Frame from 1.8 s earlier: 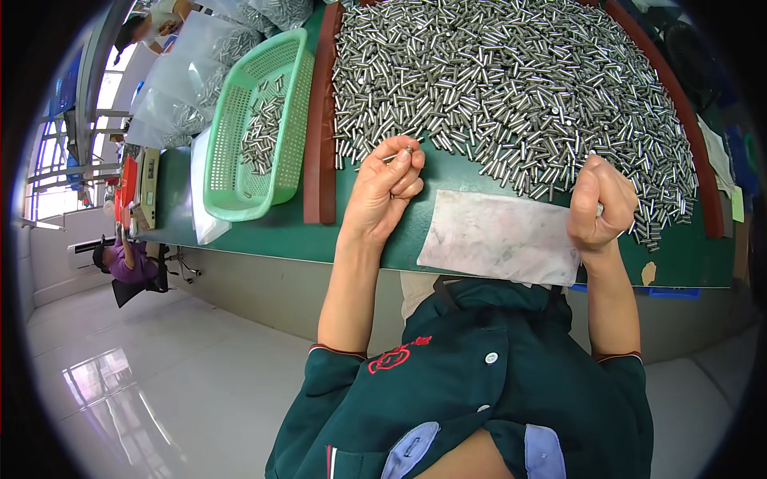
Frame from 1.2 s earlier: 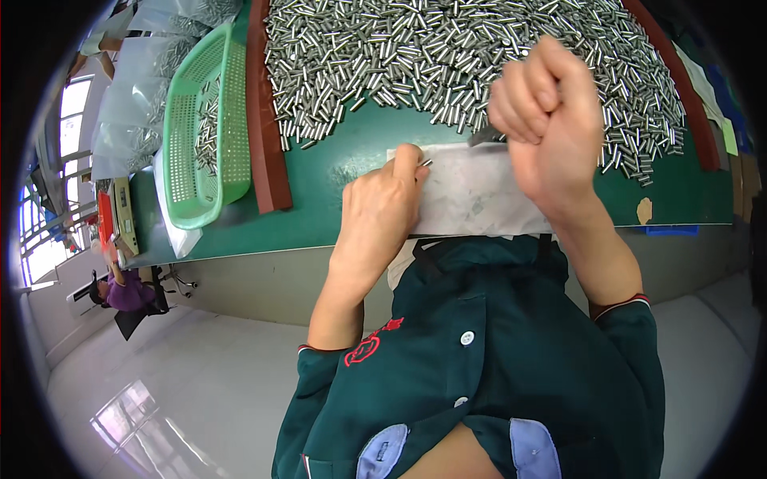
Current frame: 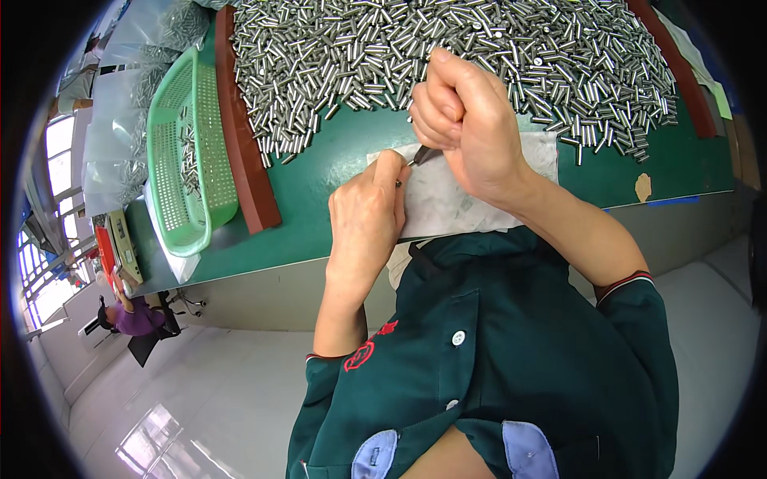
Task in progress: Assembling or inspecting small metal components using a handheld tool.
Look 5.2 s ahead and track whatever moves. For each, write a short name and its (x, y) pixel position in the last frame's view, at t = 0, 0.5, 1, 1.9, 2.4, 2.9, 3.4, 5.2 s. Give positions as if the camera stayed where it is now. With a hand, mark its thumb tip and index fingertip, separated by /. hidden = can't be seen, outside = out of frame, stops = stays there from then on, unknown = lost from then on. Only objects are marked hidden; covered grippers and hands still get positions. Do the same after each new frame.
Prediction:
flat dark metal scraper blade: (424, 153) (421, 151) (486, 72) (509, 58) (515, 71) (510, 63) stops
small steel pin: hidden (412, 163) (410, 167) (397, 151) hidden hidden hidden hidden
small steel pin: hidden hidden hidden (418, 134) (418, 132) (344, 118) (325, 132) hidden
right hand: (436, 56)/(458, 114) (434, 64)/(448, 125) outside/(578, 59) (600, 14)/(591, 69) (594, 18)/(586, 72) (585, 15)/(586, 71) (579, 13)/(580, 67) (565, 10)/(573, 66)

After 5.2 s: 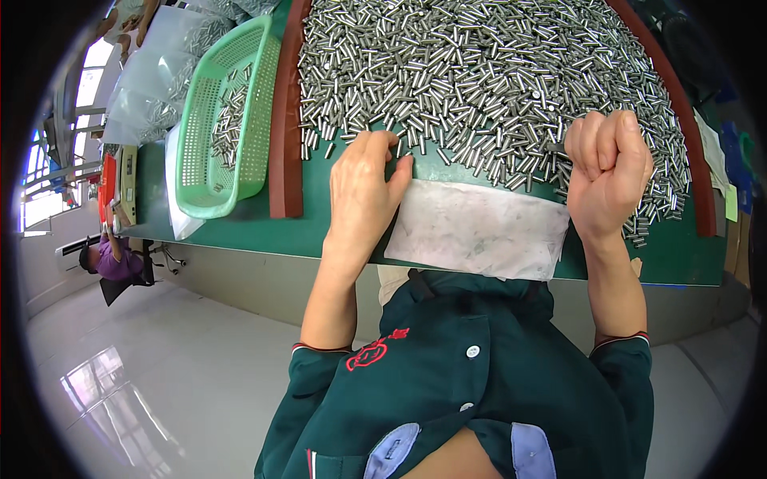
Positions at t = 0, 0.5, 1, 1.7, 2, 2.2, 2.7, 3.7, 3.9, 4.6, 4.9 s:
flat dark metal scraper blade: (557, 148) (557, 147) (557, 148) (556, 149) (557, 148) (558, 148) (554, 146) (552, 151) (555, 154) (483, 199) (462, 187)
small steel pin: hidden hidden hidden hidden hidden (399, 147) (401, 135) (390, 143) (399, 150) (441, 200) (440, 198)
left hand: (401, 161)/(390, 152) (381, 156)/(380, 145) (388, 157)/(387, 150) (387, 159)/(386, 152) (387, 160)/(386, 153) (393, 154)/(391, 147) (391, 136)/(407, 122) (383, 148)/(393, 137) (398, 156)/(402, 147) (427, 208)/(427, 196) (431, 207)/(423, 197)

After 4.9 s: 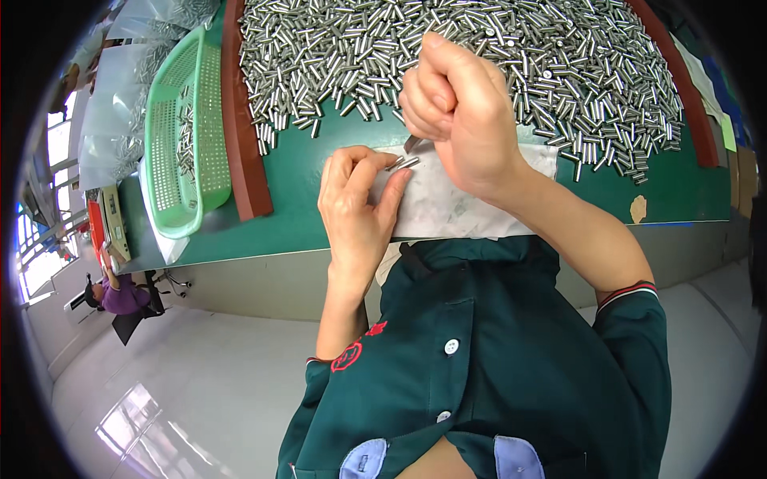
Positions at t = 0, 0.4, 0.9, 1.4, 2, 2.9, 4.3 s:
flat dark metal scraper blade: (413, 143) (410, 143) (407, 143) (424, 121) (447, 94) (436, 132) (445, 137)
small steel pin: (406, 163) (405, 166) (408, 162) (376, 145) (336, 125) hidden hidden
left hand: (399, 175)/(387, 165) (399, 176)/(387, 167) (401, 172)/(389, 163) (391, 176)/(390, 173) (318, 129)/(335, 113) (314, 124)/(315, 131) (300, 107)/(313, 111)

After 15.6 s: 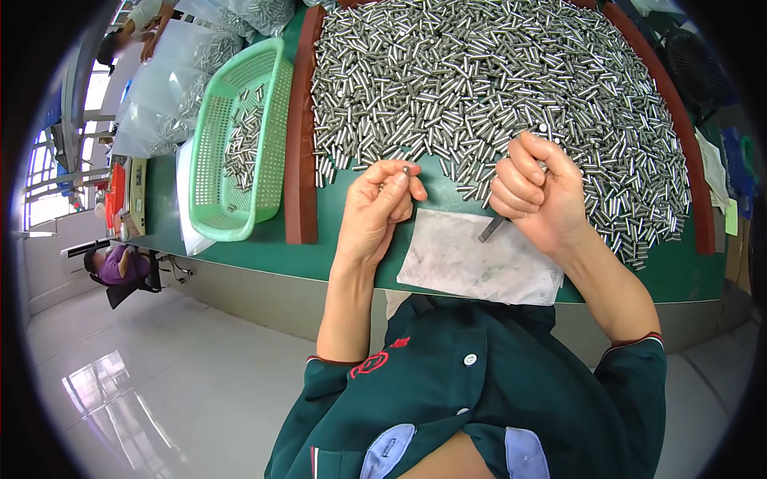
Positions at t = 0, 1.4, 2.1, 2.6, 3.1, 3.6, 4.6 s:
flat dark metal scraper blade: (491, 228) (462, 227) (473, 218) (481, 212) (485, 211) hidden hidden
small steel pin: (406, 171) (448, 230) (450, 229) (442, 229) hidden hidden hidden
left hand: (400, 175)/(414, 169) (439, 235)/(432, 237) (441, 236)/(434, 240) (432, 236)/(426, 237) (301, 195)/(325, 192) (337, 171)/(332, 169) (397, 189)/(399, 170)
right hand: (522, 135)/(542, 181) (492, 155)/(502, 207) (474, 180)/(479, 225) (531, 139)/(534, 193) (531, 139)/(537, 190) unknown

